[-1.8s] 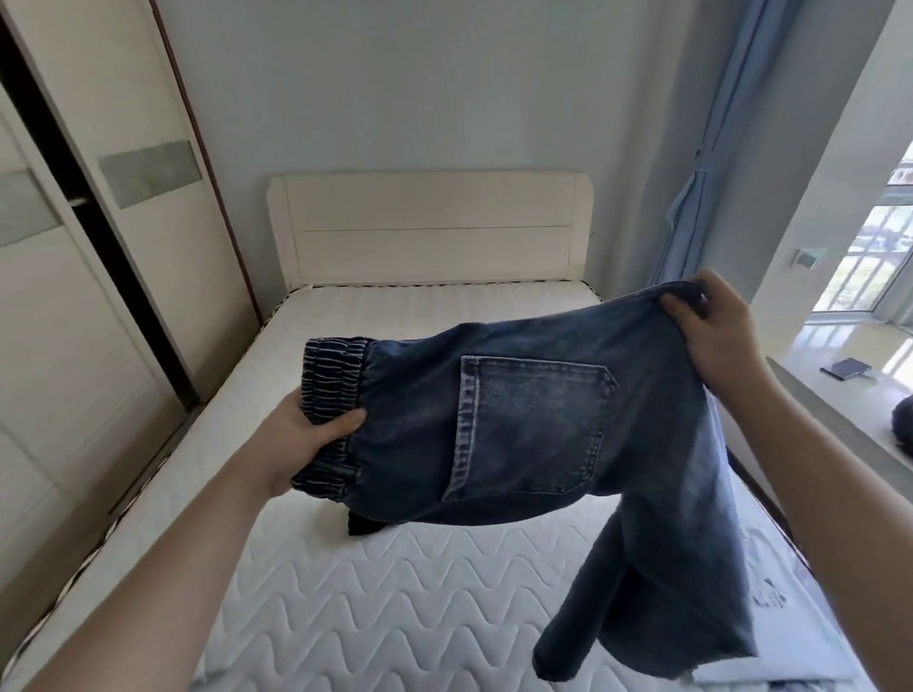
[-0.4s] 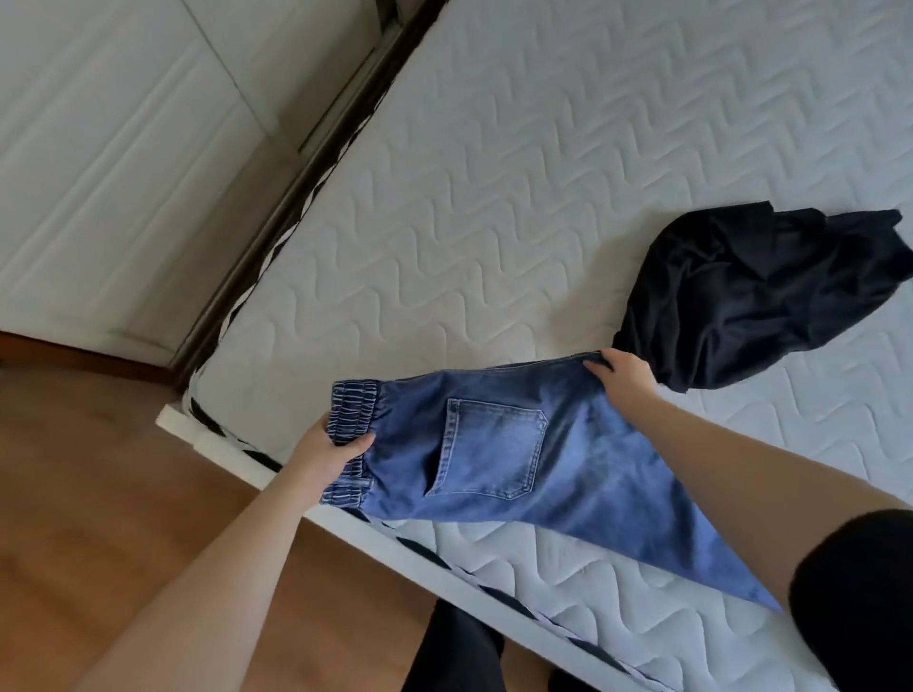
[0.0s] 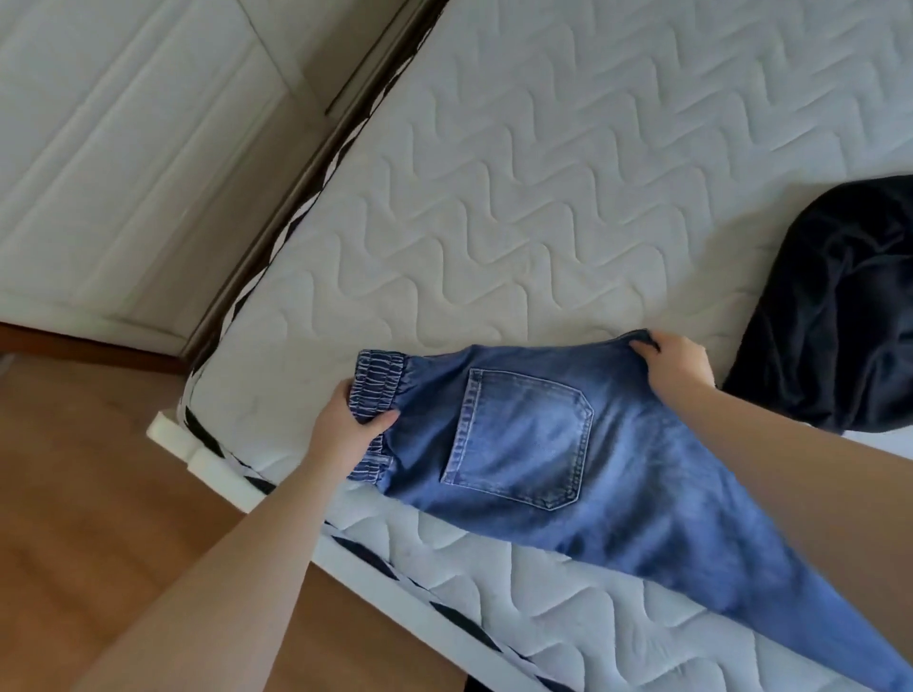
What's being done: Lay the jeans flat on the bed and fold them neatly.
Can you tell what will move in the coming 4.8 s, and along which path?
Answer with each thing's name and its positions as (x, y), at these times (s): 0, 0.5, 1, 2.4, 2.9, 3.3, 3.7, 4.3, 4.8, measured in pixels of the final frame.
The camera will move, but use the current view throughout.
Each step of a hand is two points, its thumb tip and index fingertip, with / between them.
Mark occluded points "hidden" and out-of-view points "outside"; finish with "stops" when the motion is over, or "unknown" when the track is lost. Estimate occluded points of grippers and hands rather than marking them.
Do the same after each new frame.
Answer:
blue denim jeans: (649, 485) (648, 450) (642, 443) (702, 508) (758, 542) (862, 601) (865, 601) (782, 558) (753, 524)
left hand: (396, 412)/(369, 386) (369, 419)/(340, 379) (434, 437)/(431, 389) (830, 634)/(873, 616) outside outside outside outside outside
right hand: (637, 340)/(637, 352) (443, 404)/(451, 355) (496, 404)/(504, 360) outside outside outside outside outside outside

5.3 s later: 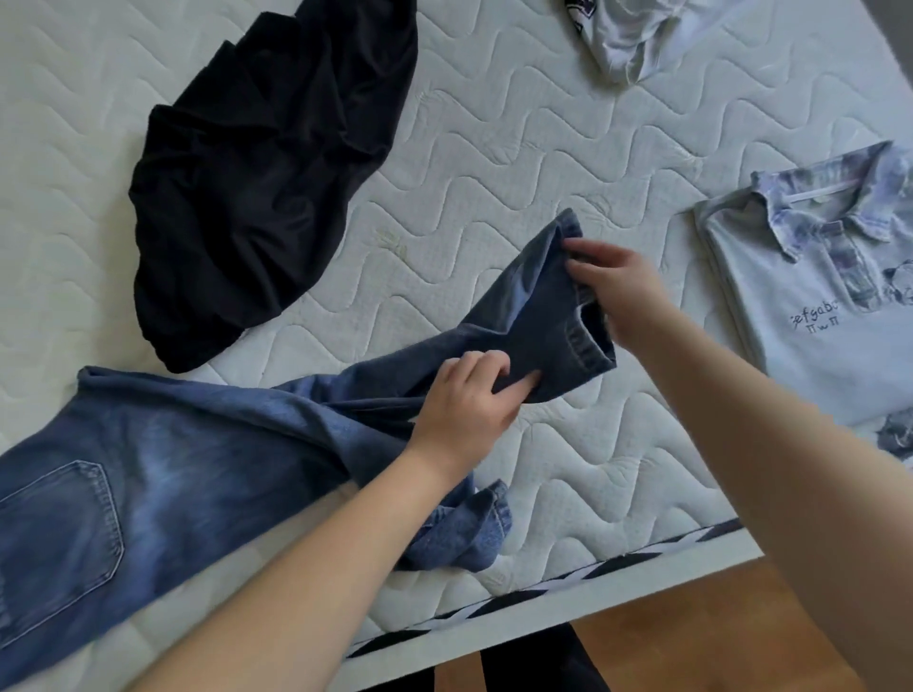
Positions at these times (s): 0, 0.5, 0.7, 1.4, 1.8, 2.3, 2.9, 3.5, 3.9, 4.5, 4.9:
blue denim jeans: (242, 457) (248, 462) (251, 455) (340, 434) (347, 429) (433, 396) (460, 384) (271, 423) (220, 438) (230, 449) (247, 442)
left hand: (506, 391)/(529, 372) (514, 403)/(533, 363) (485, 389)/(503, 372) (475, 228)/(480, 256) (498, 256)/(493, 244) (528, 247)/(540, 241) (580, 222)/(580, 203) (419, 425)/(415, 424) (322, 488)/(335, 435) outside/(2, 472) (320, 528)/(327, 493)
right hand: (565, 269)/(559, 247) (613, 331)/(590, 283) (619, 360)/(574, 314) (502, 394)/(529, 303) (609, 314)/(604, 328) (639, 347)/(645, 347) (640, 330)/(655, 340) (445, 502)/(459, 486) (325, 473)/(305, 477) (393, 449)/(390, 476) (400, 430)/(399, 447)

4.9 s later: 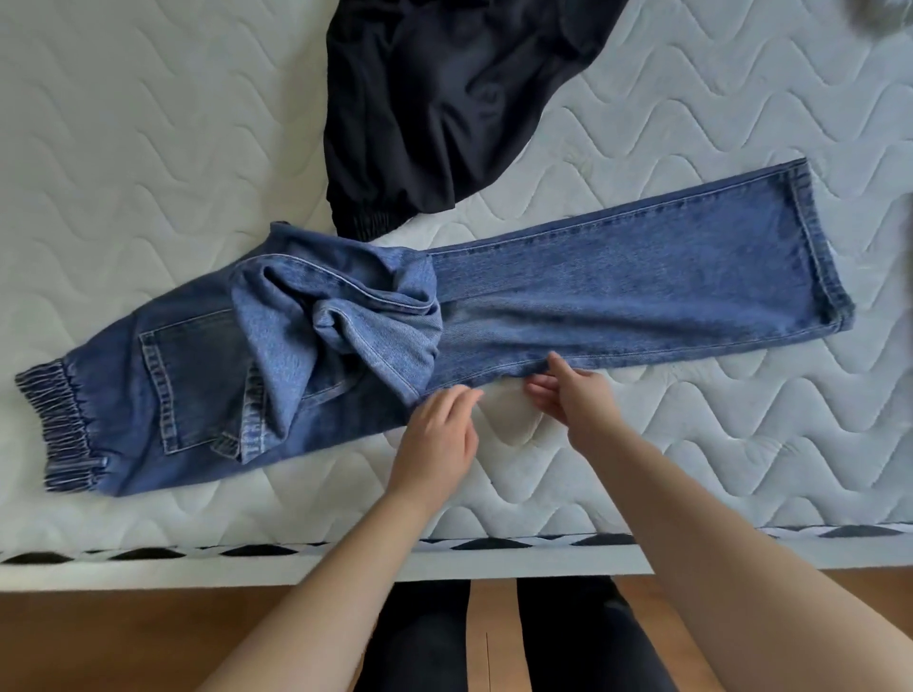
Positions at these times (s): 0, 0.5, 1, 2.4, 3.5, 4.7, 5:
blue denim jeans: (399, 328) (409, 327) (416, 336) (640, 344) (469, 346) (380, 354) (349, 413)
left hand: (459, 427)/(470, 396) (426, 415)/(435, 406) (473, 430)/(478, 385) (795, 212)/(794, 210) (472, 265)/(483, 240) (287, 324)/(313, 327) (284, 322)/(241, 388)
right hand: (546, 354)/(540, 371) (567, 386)/(560, 404) (640, 369)/(641, 393) (845, 358)/(850, 380) (573, 345)/(571, 325) (269, 508)/(379, 358) (399, 526)/(440, 418)

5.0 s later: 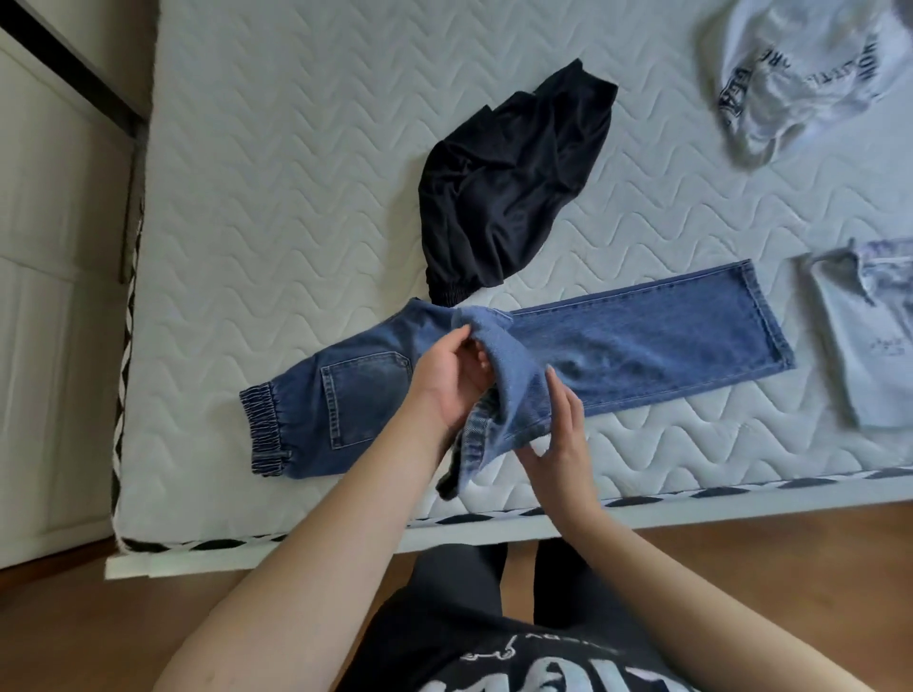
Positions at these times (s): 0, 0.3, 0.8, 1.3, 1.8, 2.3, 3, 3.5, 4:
blue denim jeans: (499, 371) (502, 381) (464, 375) (537, 406) (597, 405) (694, 376) (683, 344) (664, 346) (657, 360)
left hand: (470, 332)/(482, 346) (481, 374)/(507, 366) (529, 407)/(583, 363) (684, 308)/(658, 320) (737, 386)/(822, 277) (779, 324)/(812, 307) (774, 273)/(773, 261) (745, 280)/(744, 271) (734, 287)/(745, 265)
right hand: (515, 441)/(541, 370) (593, 405)/(571, 400) (641, 412)/(620, 399) (751, 372)/(747, 381) (889, 340)/(853, 333) outside/(912, 314) (806, 351)/(831, 368) (774, 353)/(798, 356) (797, 371)/(814, 355)

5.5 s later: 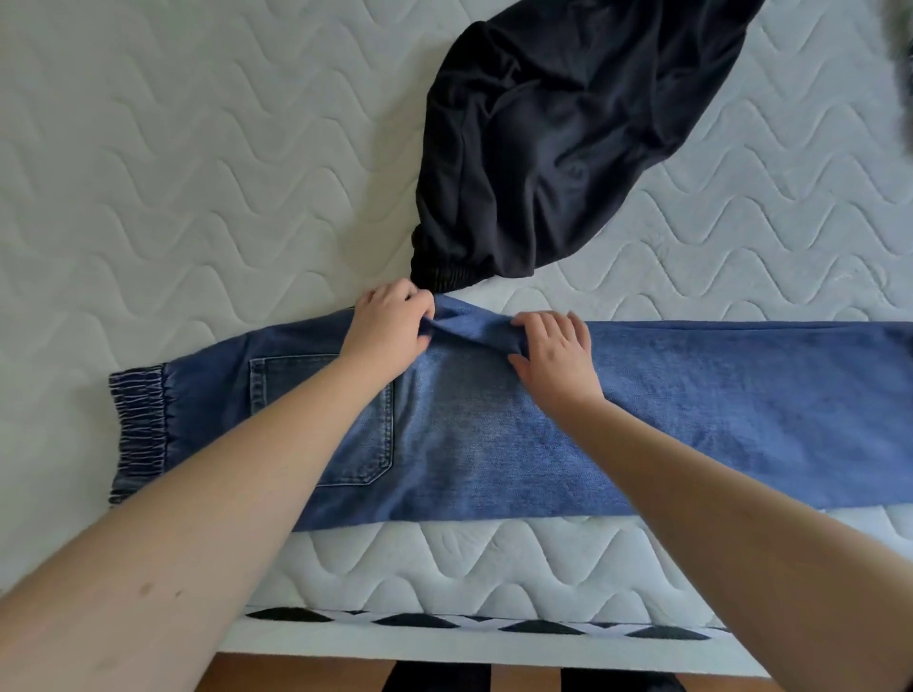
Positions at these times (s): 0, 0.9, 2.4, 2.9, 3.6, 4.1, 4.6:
blue denim jeans: (506, 428) (518, 424) (525, 428) (509, 426) (504, 445) (481, 441) (512, 435)
left hand: (424, 334)/(422, 317) (408, 313)/(414, 315) (425, 321)/(420, 318) (433, 337)/(427, 305) (413, 360)/(423, 339) (420, 414)/(406, 359) (436, 398)/(429, 344)
right hand: (512, 355)/(517, 325) (505, 330)/(507, 319) (470, 316)/(474, 323) (490, 330)/(488, 327) (494, 404)/(487, 349) (490, 422)/(490, 378) (519, 380)/(530, 329)

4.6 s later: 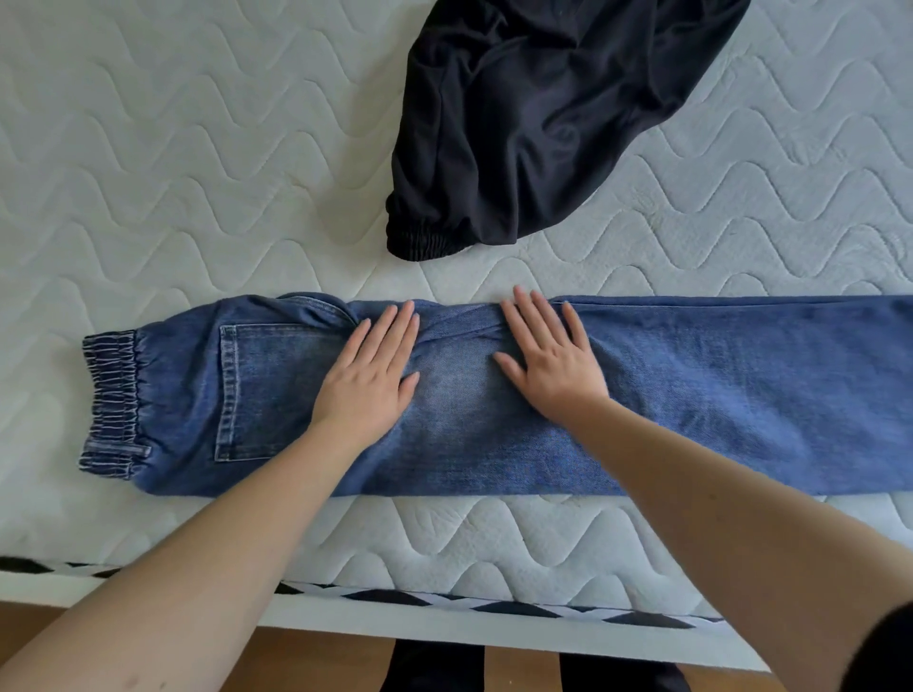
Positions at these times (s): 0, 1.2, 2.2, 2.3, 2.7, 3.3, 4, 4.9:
blue denim jeans: (485, 407) (460, 406) (438, 405) (443, 406) (489, 410) (474, 384) (586, 379) (510, 391)
left hand: (413, 369)/(404, 313) (336, 340)/(335, 317) (283, 366)/(333, 323) (299, 371)/(352, 334) (412, 391)/(406, 343) (598, 352)/(600, 314) (753, 424)/(774, 361) (629, 295)/(664, 283)
right hand: (500, 353)/(513, 301) (476, 335)/(474, 282) (454, 360)/(459, 311) (468, 357)/(474, 308) (519, 353)/(532, 303) (746, 368)/(770, 325) outside (684, 337)/(670, 274)

